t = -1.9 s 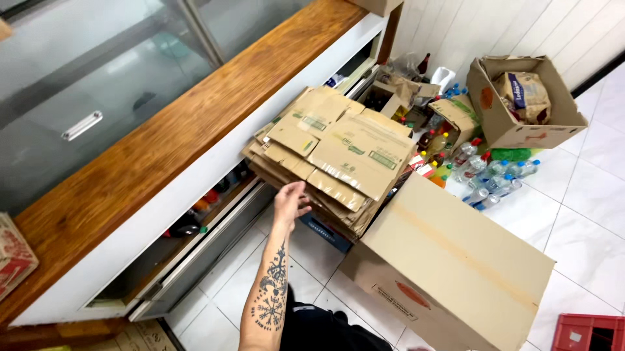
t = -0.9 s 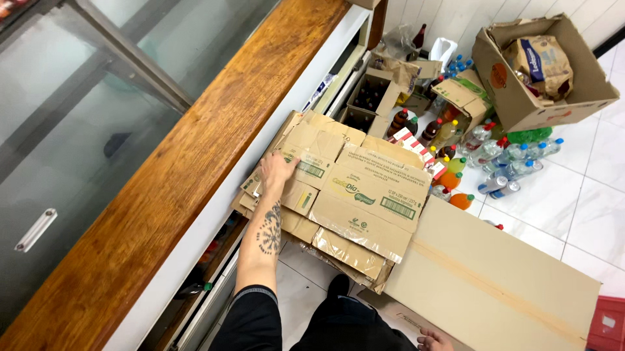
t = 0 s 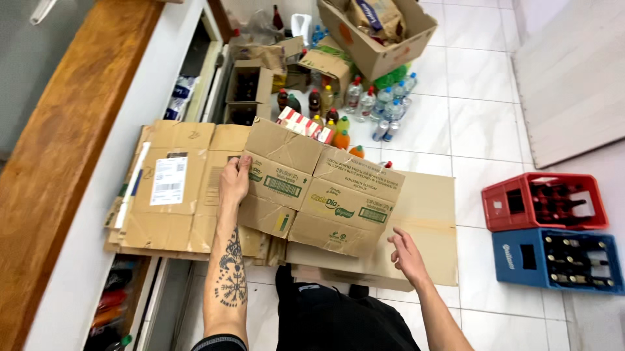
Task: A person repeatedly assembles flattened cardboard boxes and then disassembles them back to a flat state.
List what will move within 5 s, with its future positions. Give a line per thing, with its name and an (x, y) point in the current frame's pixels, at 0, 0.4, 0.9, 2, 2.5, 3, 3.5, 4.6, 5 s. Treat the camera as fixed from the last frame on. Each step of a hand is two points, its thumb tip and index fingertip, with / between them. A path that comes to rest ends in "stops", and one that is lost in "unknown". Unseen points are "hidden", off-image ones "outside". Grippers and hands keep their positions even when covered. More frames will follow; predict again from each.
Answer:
cardboard box with green Cada Día print: (317, 190) (385, 218) (381, 222) (367, 217) (369, 211) (372, 214) (376, 218) (381, 222) (379, 223)
left hand: (246, 155)/(245, 172) (306, 178)/(307, 188) (298, 178)/(304, 170) (317, 180)/(336, 169) (321, 181)/(340, 168) (324, 183)/(342, 170) (353, 182)/(356, 183) (367, 187)/(348, 175) (362, 186)/(349, 185)
right hand: (400, 234)/(393, 231) (441, 239)/(446, 238) (427, 256)/(439, 251) (398, 271)/(412, 268) (400, 261)/(403, 257) (398, 234)/(405, 244) (392, 221)/(411, 221) (390, 227)/(417, 209) (393, 221)/(416, 208)

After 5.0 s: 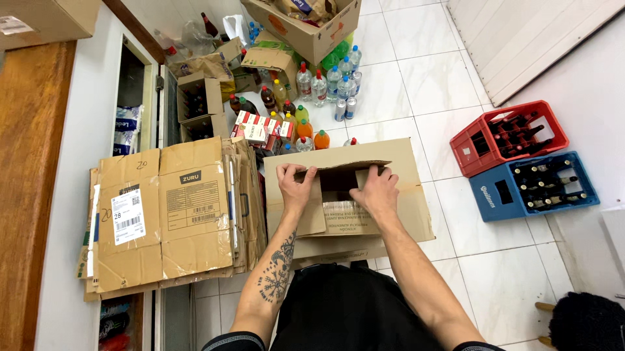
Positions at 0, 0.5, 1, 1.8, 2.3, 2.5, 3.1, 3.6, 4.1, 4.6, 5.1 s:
cardboard box with green Cada Día print: (340, 198) (342, 201) (345, 203) (337, 203) (337, 202) (336, 197) (331, 185) (335, 204) (332, 194) (327, 196) (327, 199)
left hand: (316, 167)/(304, 170) (312, 175)/(303, 178) (315, 193)/(313, 189) (315, 202)/(307, 181) (301, 203)/(285, 190) (294, 199)/(282, 186) (274, 200)/(276, 197) (287, 196)/(280, 189) (287, 188)/(300, 169) (283, 185)/(300, 170) (285, 181)/(298, 176)
right hand: (355, 193)/(374, 174) (379, 188)/(381, 166) (389, 182)/(390, 168) (364, 196)/(376, 179) (369, 192)/(384, 179) (380, 184)/(387, 176) (384, 218)/(385, 189) (375, 221)/(388, 194) (376, 224)/(377, 220) (371, 228)/(373, 227) (363, 204)/(366, 191)

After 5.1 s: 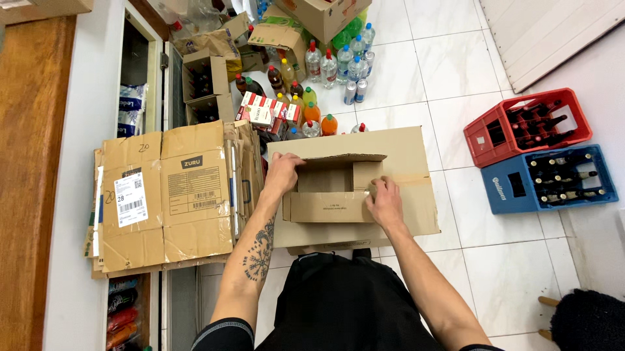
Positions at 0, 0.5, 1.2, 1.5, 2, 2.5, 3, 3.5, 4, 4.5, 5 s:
cardboard box with green Cada Día print: (332, 189) (339, 190) (340, 192) (343, 193) (345, 194) (344, 193) (339, 193) (338, 193) (337, 197) (335, 194) (267, 226)
left hand: (290, 169)/(303, 164) (310, 169)/(316, 164) (314, 175)/(311, 173) (320, 178)/(313, 181) (321, 185)/(330, 179) (321, 191)/(339, 180) (320, 195)/(339, 185) (314, 187)/(290, 172) (294, 186)/(289, 193) (294, 209)/(280, 203) (241, 294)/(207, 272)
right hand: (368, 196)/(373, 182) (352, 185)/(378, 169) (387, 173)/(388, 170) (393, 174)/(393, 171) (392, 174)/(392, 171) (380, 174)/(386, 172) (361, 186)/(375, 177) (363, 189)/(383, 175) (366, 194)/(379, 183) (374, 196)/(377, 176) (312, 198)/(301, 176)

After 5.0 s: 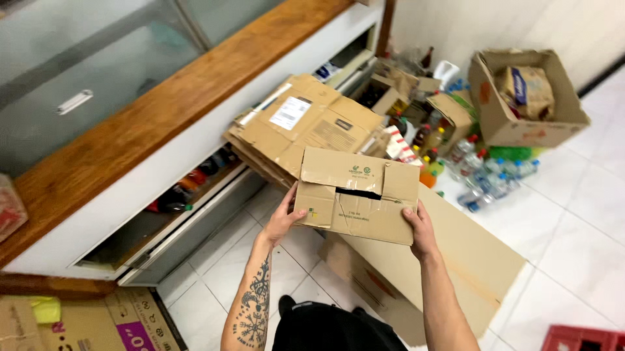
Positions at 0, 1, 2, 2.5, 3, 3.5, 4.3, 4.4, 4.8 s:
cardboard box with green Cada Día print: (356, 195) (154, 198) (74, 162) (65, 156) stops
brown ZURU cardboard box with white label: (308, 127) (308, 127) (308, 127) (308, 127) (308, 127) (308, 127) (311, 134) (304, 139) (317, 179)
left hand: (310, 210)/(298, 182) (90, 243)/(78, 238) (63, 202)/(59, 207) (151, 218)/(150, 217) (246, 223)/(249, 220) (286, 164)/(286, 164) (278, 155)/(271, 155) (275, 159)/(270, 152) (280, 174)/(284, 161)
right hand: (403, 209)/(407, 191) (175, 182)/(179, 167) (105, 123)/(102, 125) (188, 175)/(190, 178) (307, 256)/(306, 261) (371, 290)/(368, 295) (361, 274)/(357, 273) (357, 273)/(354, 270) (364, 235)/(345, 228)

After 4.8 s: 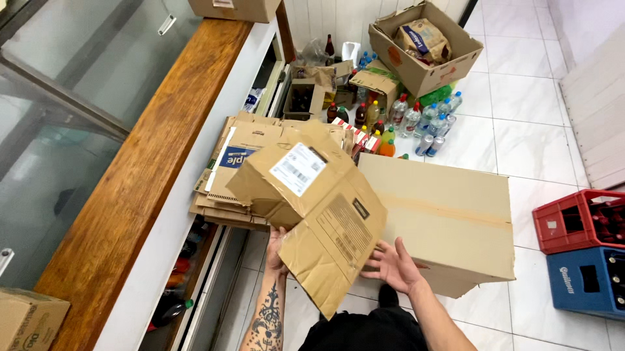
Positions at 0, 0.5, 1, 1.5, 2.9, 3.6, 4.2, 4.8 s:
brown ZURU cardboard box with white label: (314, 210) (415, 182) (436, 197) (432, 198) (450, 183) (439, 184) (439, 195) (435, 196)
left hand: (281, 226)/(277, 211) (358, 226)/(354, 212) (396, 178)/(383, 164) (366, 165)/(366, 153) (412, 161)/(434, 135) (415, 163)/(440, 134) (447, 153)/(441, 135) (433, 150)/(434, 137)
right hand: (393, 240)/(368, 241) (476, 211)/(478, 199) (506, 218)/(503, 207) (488, 228)/(503, 202) (491, 219)/(507, 203) (481, 202)/(483, 201) (451, 189)/(473, 173) (449, 194)/(471, 170)

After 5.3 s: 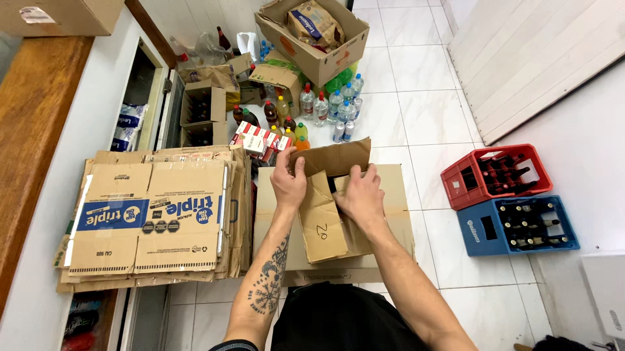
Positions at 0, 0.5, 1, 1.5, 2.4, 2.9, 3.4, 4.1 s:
brown ZURU cardboard box with white label: (334, 203) (348, 209) (349, 212) (347, 213) (345, 221) (338, 170) (334, 199) (335, 204)
left hand: (302, 159)/(298, 150) (314, 181)/(309, 172) (343, 212)/(348, 196) (345, 212)/(364, 207) (302, 196)/(298, 194) (289, 185)/(298, 185) (284, 214)/(296, 213) (305, 222)/(299, 181)
right hand: (344, 196)/(356, 179) (362, 193)/(382, 171) (365, 197)/(384, 171) (362, 202)/(379, 173) (374, 184)/(379, 185) (401, 179)/(384, 174) (356, 237)/(372, 210) (365, 222)/(362, 229)

